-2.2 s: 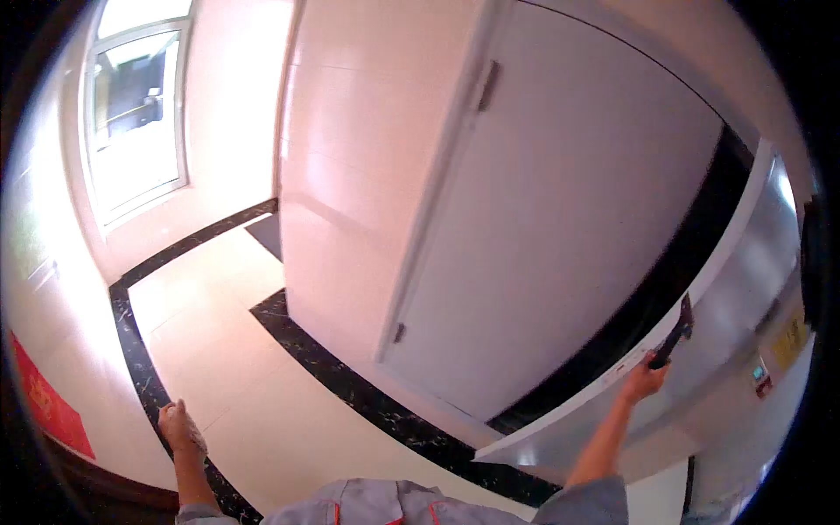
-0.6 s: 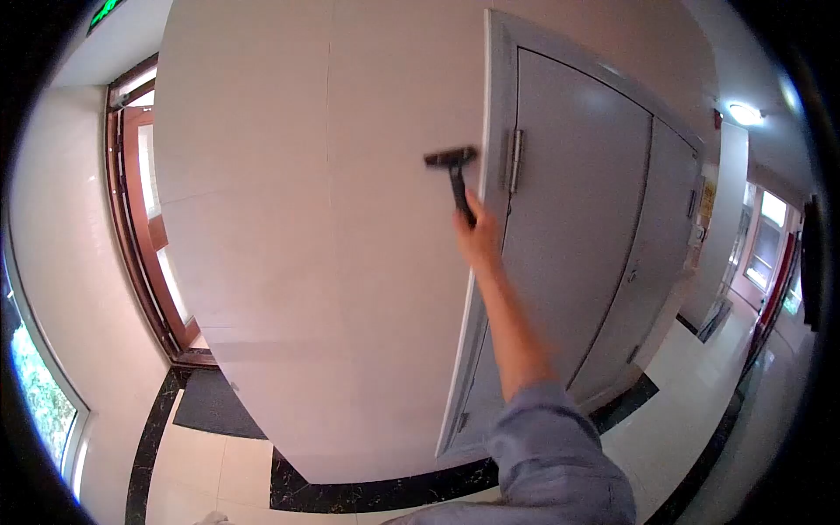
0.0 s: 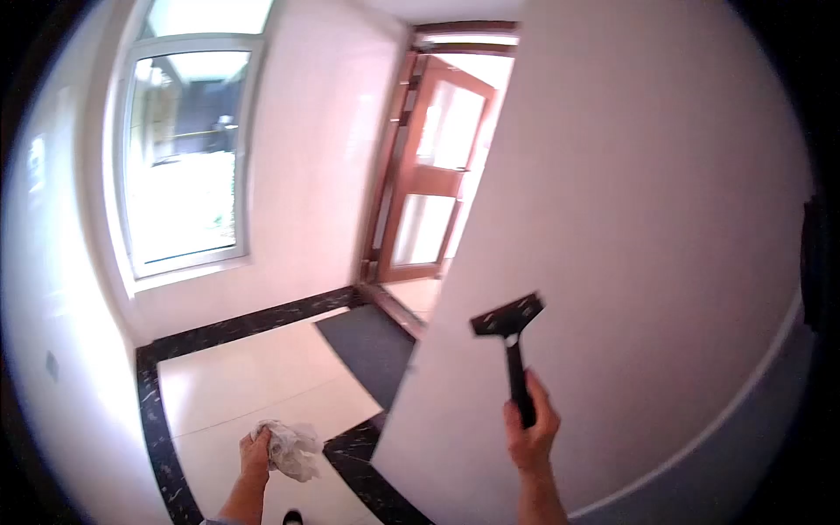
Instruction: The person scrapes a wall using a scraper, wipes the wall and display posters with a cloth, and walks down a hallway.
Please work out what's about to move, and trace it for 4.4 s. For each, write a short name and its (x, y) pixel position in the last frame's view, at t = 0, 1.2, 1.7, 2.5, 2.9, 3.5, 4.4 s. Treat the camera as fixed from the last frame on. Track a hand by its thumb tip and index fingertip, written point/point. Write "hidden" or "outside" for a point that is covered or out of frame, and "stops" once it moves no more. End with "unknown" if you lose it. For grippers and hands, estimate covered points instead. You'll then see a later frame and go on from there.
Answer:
black handled scraper: (512, 340) (405, 233) (454, 226) (508, 218) (532, 220) (558, 222) (591, 227)
white cleaning cloth: (290, 449) hidden (354, 244) (473, 227) (539, 225) (560, 230) (601, 233)
left hand: (262, 428)/(267, 430) (226, 332)/(219, 333) (360, 240)/(358, 241) (473, 224)/(472, 224) (535, 221)/(536, 225) (560, 224)/(562, 228) (594, 228)/(595, 231)
right hand: (510, 400)/(530, 371) (396, 250)/(401, 251) (449, 230)/(450, 233) (504, 222)/(504, 225) (529, 223)/(530, 223) (565, 232)/(563, 232) (601, 233)/(601, 234)

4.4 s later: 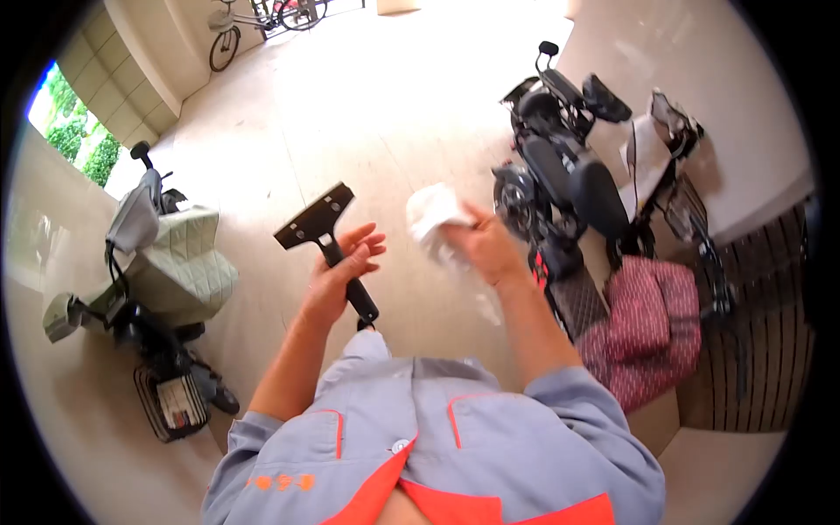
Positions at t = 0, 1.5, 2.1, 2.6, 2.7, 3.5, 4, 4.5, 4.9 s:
black handled scraper: (329, 243) outside outside outside outside outside outside outside outside
white cleaning cloth: (437, 220) outside outside outside outside outside outside outside (589, 2)
left hand: (363, 245)/(372, 227) outside/(472, 2) outside outside outside outside outside outside outside
right hand: (441, 227)/(434, 214) outside outside (528, 3)/(525, 3) (530, 3)/(528, 4) outside outside outside (592, 2)/(593, 4)

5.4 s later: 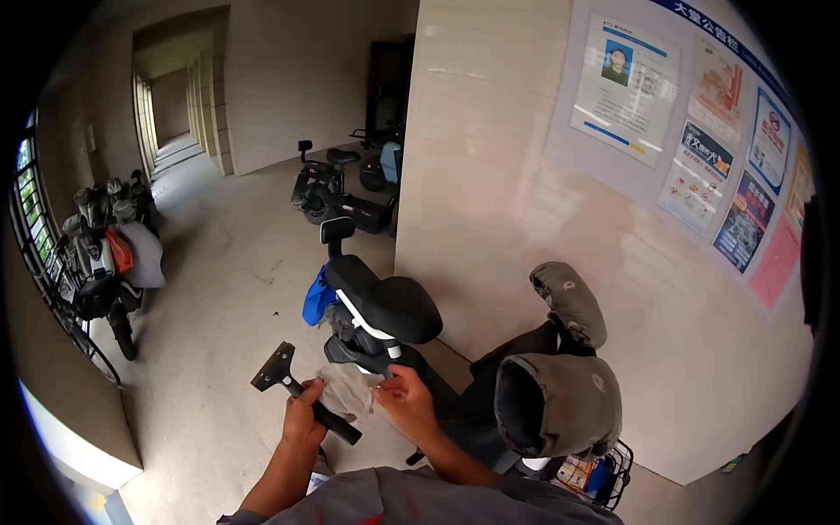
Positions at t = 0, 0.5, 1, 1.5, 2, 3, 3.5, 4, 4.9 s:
black handled scraper: (290, 383) (345, 212) (432, 137) (441, 120) (451, 103) (453, 106) (451, 100) (454, 96) (427, 87)
white cleaning cloth: (346, 391) (337, 224) (280, 229) (275, 199) (285, 199) (292, 195) (289, 185) (279, 191) (267, 189)
left hand: (320, 381)/(327, 379) (334, 217)/(344, 228) (265, 219)/(273, 218) (265, 189)/(273, 191) (274, 189)/(281, 192) (283, 186)/(291, 186) (280, 178)/(289, 177) (271, 185)/(278, 185) (254, 180)/(261, 182)
right hand: (374, 392)/(388, 370) (344, 247)/(356, 232) (427, 160)/(437, 145) (432, 139)/(439, 125) (442, 126)/(449, 111) (447, 125)/(454, 111) (452, 117)/(453, 103) (457, 115)/(456, 102) (437, 100)/(431, 89)

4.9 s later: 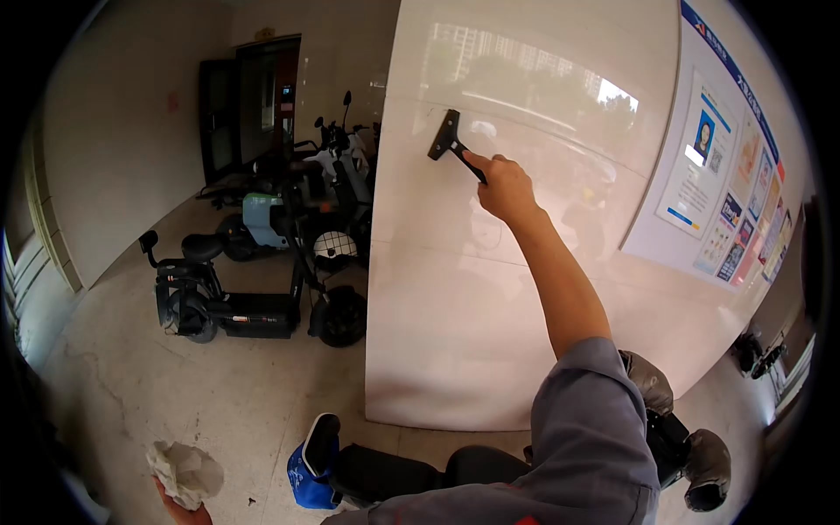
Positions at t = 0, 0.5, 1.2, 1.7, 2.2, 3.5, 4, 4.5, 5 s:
black handled scraper: (457, 147) (451, 144) (448, 137) (448, 132) (606, 325) (592, 275) (510, 106) (519, 103) (497, 93)
white cleaning cloth: (185, 472) (181, 462) (179, 464) (194, 416) (369, 135) (430, 132) (404, 152) stops
left hand: (154, 474)/(159, 459) (151, 460)/(160, 444) (147, 460)/(157, 444) (163, 428)/(173, 405) (397, 142)/(386, 116) (452, 156)/(470, 136) (418, 166)/(429, 151) stops
right hand: (493, 183)/(468, 154) (467, 186)/(456, 151) (432, 180)/(456, 148) (435, 174)/(460, 144) (586, 374)/(609, 340) (582, 330)/(598, 292) (534, 147)/(523, 111) (555, 139)/(532, 105) (543, 123)/(516, 97)

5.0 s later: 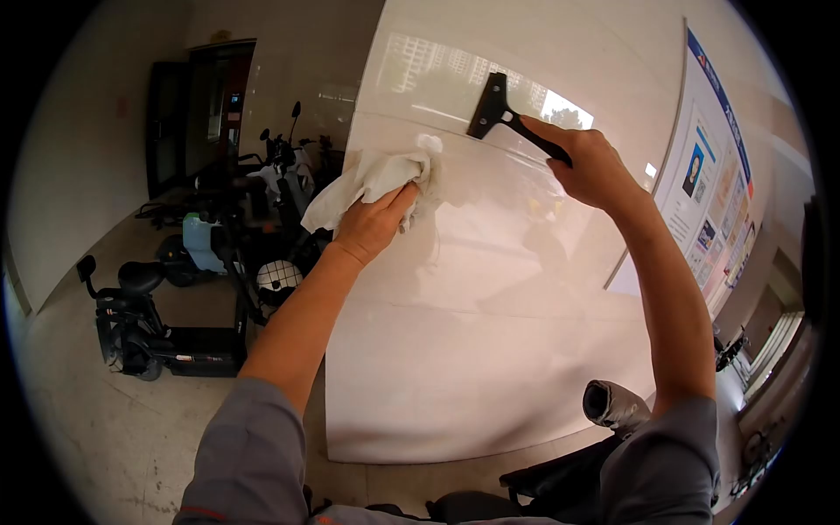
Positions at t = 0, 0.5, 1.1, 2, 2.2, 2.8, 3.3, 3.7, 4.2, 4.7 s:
black handled scraper: (508, 117) (483, 110) (496, 113) (488, 127) (487, 165) (460, 179) (568, 300) (640, 361) (648, 259) (628, 72)
white cleaning cloth: (378, 185) (382, 184) (377, 187) (378, 187) (381, 190) (382, 190) (434, 153) (460, 140) (397, 132) (425, 150)
left hand: (396, 202)/(413, 187) (397, 205)/(415, 187) (394, 208)/(411, 191) (395, 210)/(413, 192) (393, 211)/(409, 195) (393, 211)/(408, 195) (458, 182)/(469, 149) (441, 164)/(456, 142) (425, 150)/(441, 126) (429, 158)/(447, 139)
right hand: (564, 162)/(532, 125) (547, 149)/(510, 112) (560, 152)/(521, 117) (542, 177)/(516, 133) (502, 227)/(502, 172) (443, 236)/(470, 188) (551, 364)/(576, 319) (619, 419)/(641, 384) (640, 292)/(656, 251) (634, 113)/(625, 83)

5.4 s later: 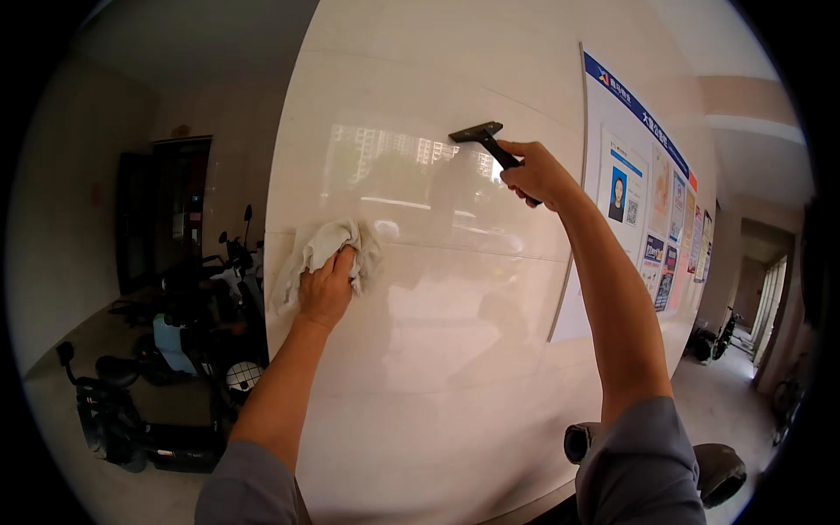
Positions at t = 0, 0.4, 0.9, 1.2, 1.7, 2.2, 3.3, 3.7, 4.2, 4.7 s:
black handled scraper: (490, 144) (462, 133) (390, 118) (384, 105) (388, 113) (561, 188) (579, 143) (572, 147) (552, 163) (544, 131)
left hand: (344, 269)/(350, 250) (347, 275)/(353, 253) (350, 274)/(354, 260) (349, 269)/(355, 258) (348, 270)/(352, 262) (339, 278)/(347, 253) (331, 286)/(332, 254) (332, 290)/(330, 256) (334, 284)/(332, 251) (339, 286)/(337, 251)
right hand: (512, 190)/(501, 159) (482, 185)/(474, 156) (407, 144)/(403, 120) (407, 137)/(406, 141) (384, 129)/(383, 126) (567, 211)/(566, 190) (581, 169)/(579, 149) (575, 171)/(572, 150) (565, 192)/(557, 167) (552, 154)/(546, 132)

